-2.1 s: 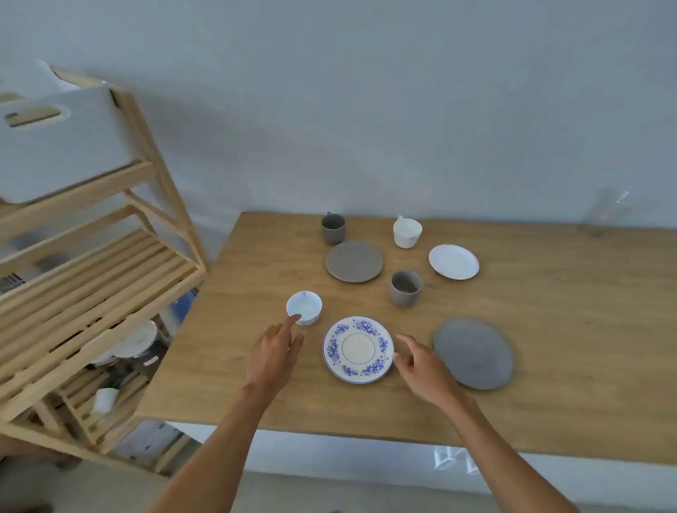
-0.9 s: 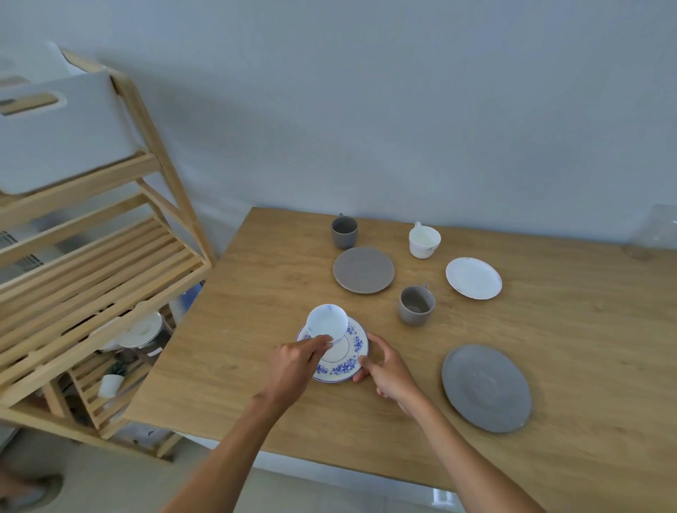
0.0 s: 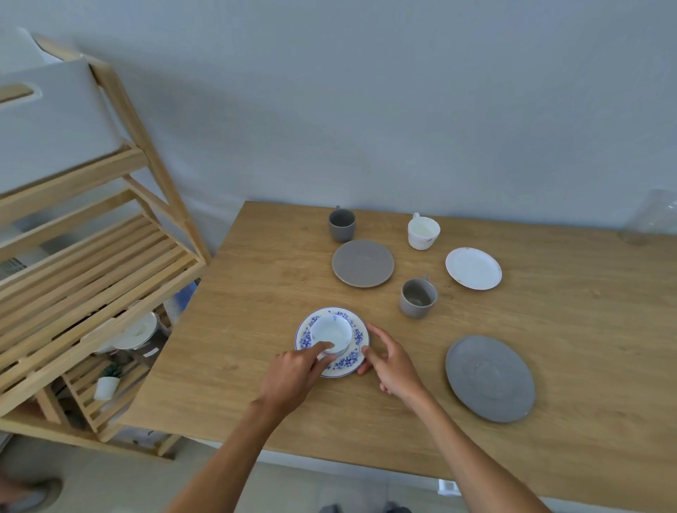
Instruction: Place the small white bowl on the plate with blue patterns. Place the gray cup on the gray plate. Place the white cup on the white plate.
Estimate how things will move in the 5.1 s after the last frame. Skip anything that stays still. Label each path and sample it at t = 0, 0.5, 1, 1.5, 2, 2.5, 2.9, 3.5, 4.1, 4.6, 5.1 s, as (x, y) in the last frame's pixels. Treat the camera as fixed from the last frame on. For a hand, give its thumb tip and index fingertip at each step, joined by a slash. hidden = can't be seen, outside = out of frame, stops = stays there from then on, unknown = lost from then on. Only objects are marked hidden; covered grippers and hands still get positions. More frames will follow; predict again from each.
gray cup: (418, 297) (418, 297) (418, 297) (421, 299) (467, 327) (474, 334) stops
gray plate: (490, 379) (490, 379) (490, 379) (490, 379) (473, 352) (471, 351) stops
white cup: (423, 233) (423, 233) (423, 233) (423, 233) (423, 233) (423, 233) (423, 233) (423, 233) (423, 230) (434, 234) (475, 247)
left hand: (333, 355)/(331, 342) (388, 360)/(385, 345) (435, 317)/(428, 301) (435, 311)/(433, 304) (478, 348)/(479, 338) (485, 356)/(486, 345) (482, 357)/(484, 349) (440, 271)/(436, 263) (430, 236)/(428, 233) (436, 239)/(435, 237) (475, 257)/(478, 254)
right hand: (364, 344)/(365, 321) (430, 351)/(423, 333) (541, 366)/(534, 348) (526, 375)/(518, 354) (506, 346)/(496, 330) (506, 346)/(499, 330) (506, 345)/(498, 330) (513, 315)/(506, 305) (495, 280)/(499, 269) (493, 278)/(497, 266) (492, 276)/(494, 263)

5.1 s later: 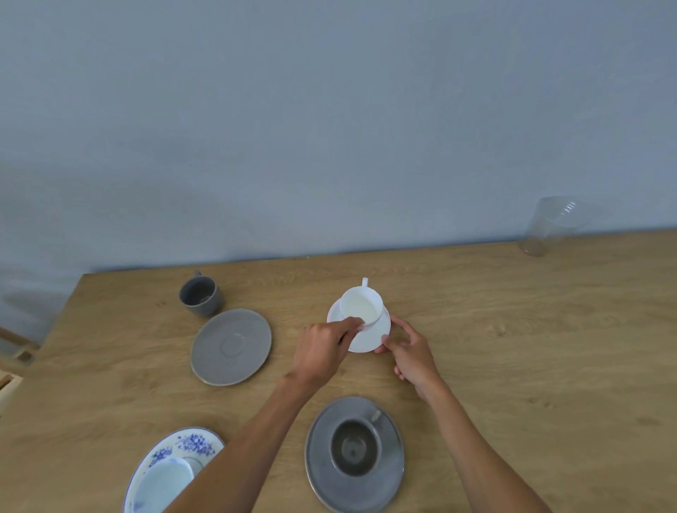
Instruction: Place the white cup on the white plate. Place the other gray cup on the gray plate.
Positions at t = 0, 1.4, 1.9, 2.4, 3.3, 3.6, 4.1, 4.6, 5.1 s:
dark gray cup: (201, 295) (201, 295) (201, 295) (201, 295) (192, 294) (213, 322) (215, 329) stops
left hand: (356, 327)/(360, 321) (356, 337)/(353, 318) (253, 323)/(248, 306) (180, 315)/(175, 298) (181, 313)/(186, 304) (195, 345)/(202, 335) (196, 351)/(204, 340) (202, 351)/(208, 340) (158, 339)/(155, 324)
right hand: (385, 337)/(389, 316) (392, 339)/(390, 320) (382, 311)/(375, 305) (250, 341)/(244, 330) (254, 351)/(263, 328) (247, 351)/(257, 329) stops

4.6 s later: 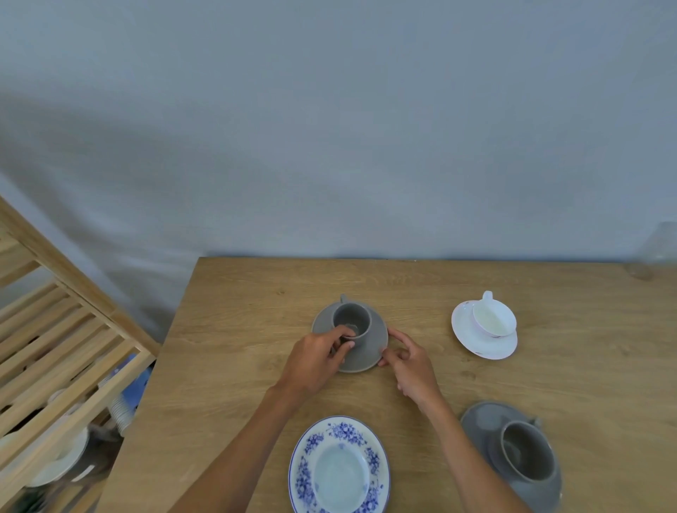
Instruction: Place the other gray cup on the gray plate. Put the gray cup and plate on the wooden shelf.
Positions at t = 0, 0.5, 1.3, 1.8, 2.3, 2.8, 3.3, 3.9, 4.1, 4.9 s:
dark gray cup: (351, 322) (351, 324) (345, 331) (334, 345) (313, 500) outside outside outside outside outside
gray plate: (350, 338) (350, 338) (345, 347) (334, 364) (322, 508) outside outside outside outside outside
left hand: (352, 342)/(355, 331) (308, 326)/(299, 311) (318, 350)/(311, 328) (300, 375)/(291, 347) outside outside outside outside outside outside
right hand: (383, 346)/(386, 326) (385, 343)/(388, 325) (371, 353)/(381, 325) (369, 371)/(379, 334) (373, 504)/(368, 441) outside outside outside outside outside

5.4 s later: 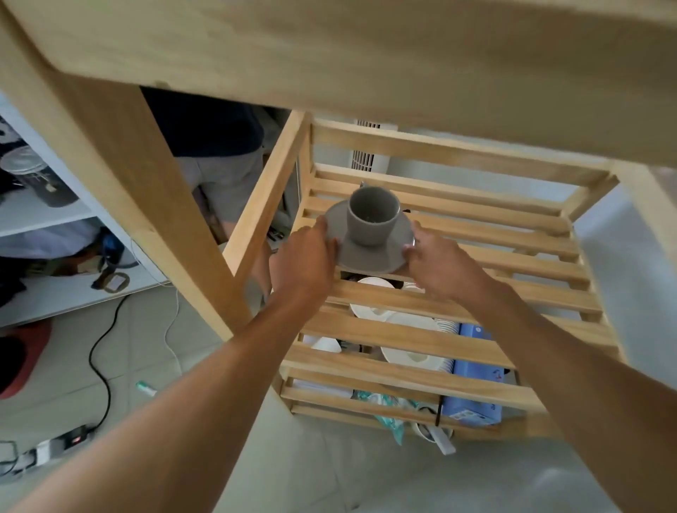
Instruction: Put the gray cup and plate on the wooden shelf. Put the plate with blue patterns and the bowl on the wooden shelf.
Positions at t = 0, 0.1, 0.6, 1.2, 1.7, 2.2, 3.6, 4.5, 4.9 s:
small white bowl: hidden hidden hidden hidden hidden hidden hidden outside (535, 347)
blue-patterned plate: hidden hidden hidden hidden hidden hidden hidden outside (525, 358)
dark gray cup: (372, 215) (370, 209) (365, 186) stops
gray plate: (367, 236) (365, 229) (361, 208) stops
left hand: (336, 233)/(328, 216) (333, 226)/(325, 210) (329, 203)/(322, 208) (350, 240)/(341, 228) outside/(502, 502) unknown
right hand: (404, 245)/(405, 221) (404, 237)/(406, 215) (398, 210)/(404, 186) (418, 250)/(405, 261) outside unknown

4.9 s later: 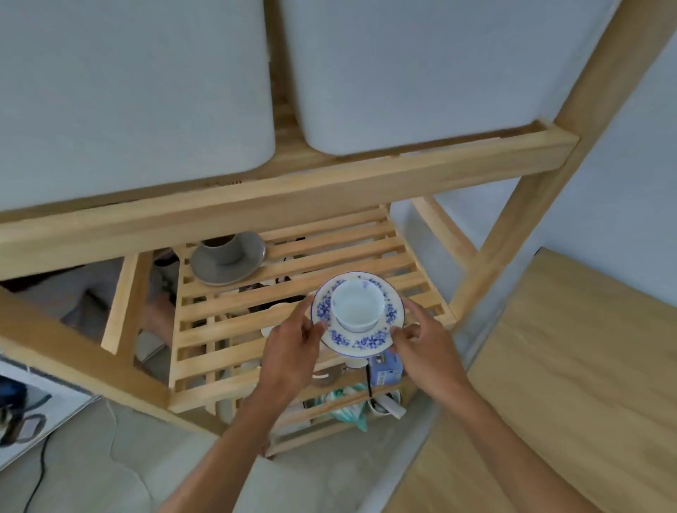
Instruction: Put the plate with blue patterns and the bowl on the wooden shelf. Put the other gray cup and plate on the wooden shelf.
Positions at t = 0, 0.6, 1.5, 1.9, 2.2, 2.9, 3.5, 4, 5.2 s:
small white bowl: (358, 306) (351, 262) (350, 221) stops
blue-patterned plate: (358, 315) (352, 272) (351, 232) (355, 236) stops
left hand: (324, 317)/(318, 290) (322, 272)/(322, 260) (331, 228)/(320, 210) (317, 254)/(307, 242) (335, 303)/(333, 288) outside unknown
right hand: (391, 324)/(397, 294) (379, 273)/(380, 257) (376, 231)/(385, 213) (378, 255)/(379, 240) (399, 303)/(392, 287) outside unknown

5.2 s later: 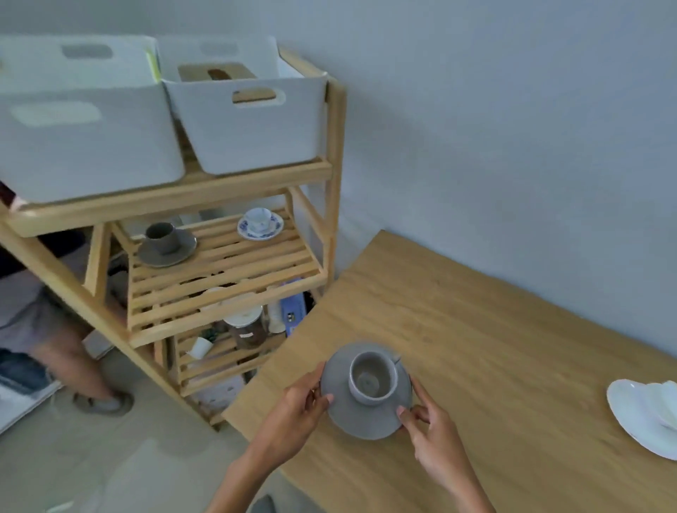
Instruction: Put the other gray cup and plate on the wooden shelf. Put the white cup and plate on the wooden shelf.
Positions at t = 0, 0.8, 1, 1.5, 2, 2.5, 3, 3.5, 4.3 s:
gray cup: (372, 378) (190, 301) (184, 295) (177, 282) (175, 278) (172, 278) (172, 278) hidden hidden
gray plate: (366, 391) (194, 313) (189, 308) (183, 294) (180, 290) (177, 289) (177, 289) hidden hidden
left hand: (333, 392)/(342, 362) (165, 328)/(164, 309) (162, 322)/(159, 307) (156, 304)/(146, 289) (152, 298)/(141, 287) (162, 313)/(162, 308) (284, 327)/(287, 315) (497, 372)/(495, 358) (609, 402)/(614, 389)
right hand: (397, 410)/(407, 373) (218, 311)/(221, 288) (212, 302)/(212, 285) (206, 291)/(201, 273) (204, 285)/(208, 268) (227, 295)/(224, 289) (363, 342)/(361, 329) (619, 463)/(614, 438) outside

